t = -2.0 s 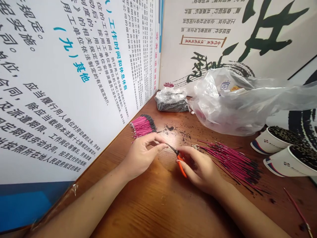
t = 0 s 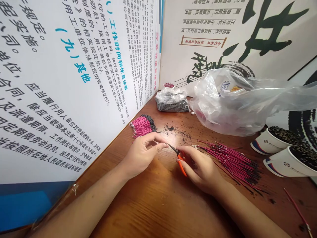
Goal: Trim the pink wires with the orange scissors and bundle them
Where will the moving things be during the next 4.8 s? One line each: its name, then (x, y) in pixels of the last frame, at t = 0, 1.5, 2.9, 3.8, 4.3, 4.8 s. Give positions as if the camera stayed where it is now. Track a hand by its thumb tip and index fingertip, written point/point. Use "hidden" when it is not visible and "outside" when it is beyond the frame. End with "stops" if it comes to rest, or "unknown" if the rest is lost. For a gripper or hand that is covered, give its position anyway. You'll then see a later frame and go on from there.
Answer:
orange-handled scissors: (180, 160) (180, 161) (182, 157) (208, 138) (201, 144) (201, 142)
pink wire with black tip: (164, 143) (164, 145) (151, 133) hidden hidden hidden
left hand: (168, 144)/(168, 145) (168, 147)/(166, 147) (153, 135)/(154, 139) (204, 177)/(202, 178) (212, 151)/(215, 147) (205, 149)/(207, 152)
right hand: (181, 160)/(176, 151) (181, 160)/(176, 153) (183, 156)/(179, 149) (209, 139)/(212, 128) (203, 150)/(200, 136) (202, 147)/(201, 134)

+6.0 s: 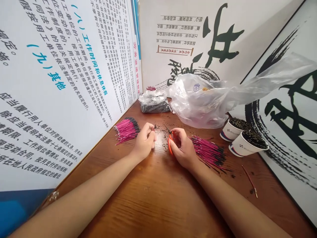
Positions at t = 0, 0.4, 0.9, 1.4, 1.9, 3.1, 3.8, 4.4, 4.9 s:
right hand: (169, 140)/(171, 133) (170, 141)/(168, 133) (168, 144)/(167, 140) stops

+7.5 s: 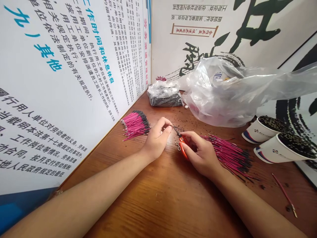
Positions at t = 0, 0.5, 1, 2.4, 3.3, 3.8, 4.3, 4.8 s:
orange-handled scissors: (181, 143) (181, 143) (182, 142) (184, 140) (185, 140) (185, 139) (186, 138) (226, 163)
pink wire with black tip: (171, 126) (171, 126) (170, 126) (171, 126) (137, 124) hidden hidden hidden
left hand: (171, 127)/(172, 130) (171, 127)/(172, 129) (171, 126)/(172, 130) (171, 126)/(173, 131) (137, 125)/(140, 126) (134, 127)/(136, 128) (134, 126)/(135, 129) (138, 125)/(140, 128)
right hand: (181, 144)/(179, 138) (181, 144)/(179, 138) (181, 143)/(179, 137) (184, 140)/(183, 134) (185, 139)/(183, 133) (185, 140)/(182, 133) (187, 139)/(183, 131) (227, 162)/(223, 153)

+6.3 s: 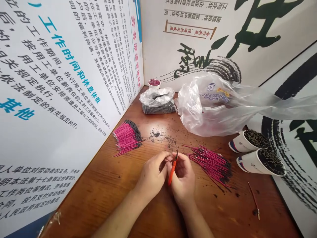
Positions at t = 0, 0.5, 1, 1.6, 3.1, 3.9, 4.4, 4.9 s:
orange-handled scissors: (173, 168) (178, 175) (180, 174) (172, 177) stops
pink wire with black tip: (169, 158) (171, 159) (167, 158) (163, 155) stops
left hand: (168, 162)/(173, 157) (173, 166)/(174, 160) (168, 159)/(171, 159) (163, 156)/(167, 160) stops
right hand: (169, 162)/(173, 155) (175, 168)/(180, 161) (175, 170)/(179, 160) (171, 178)/(171, 168) stops

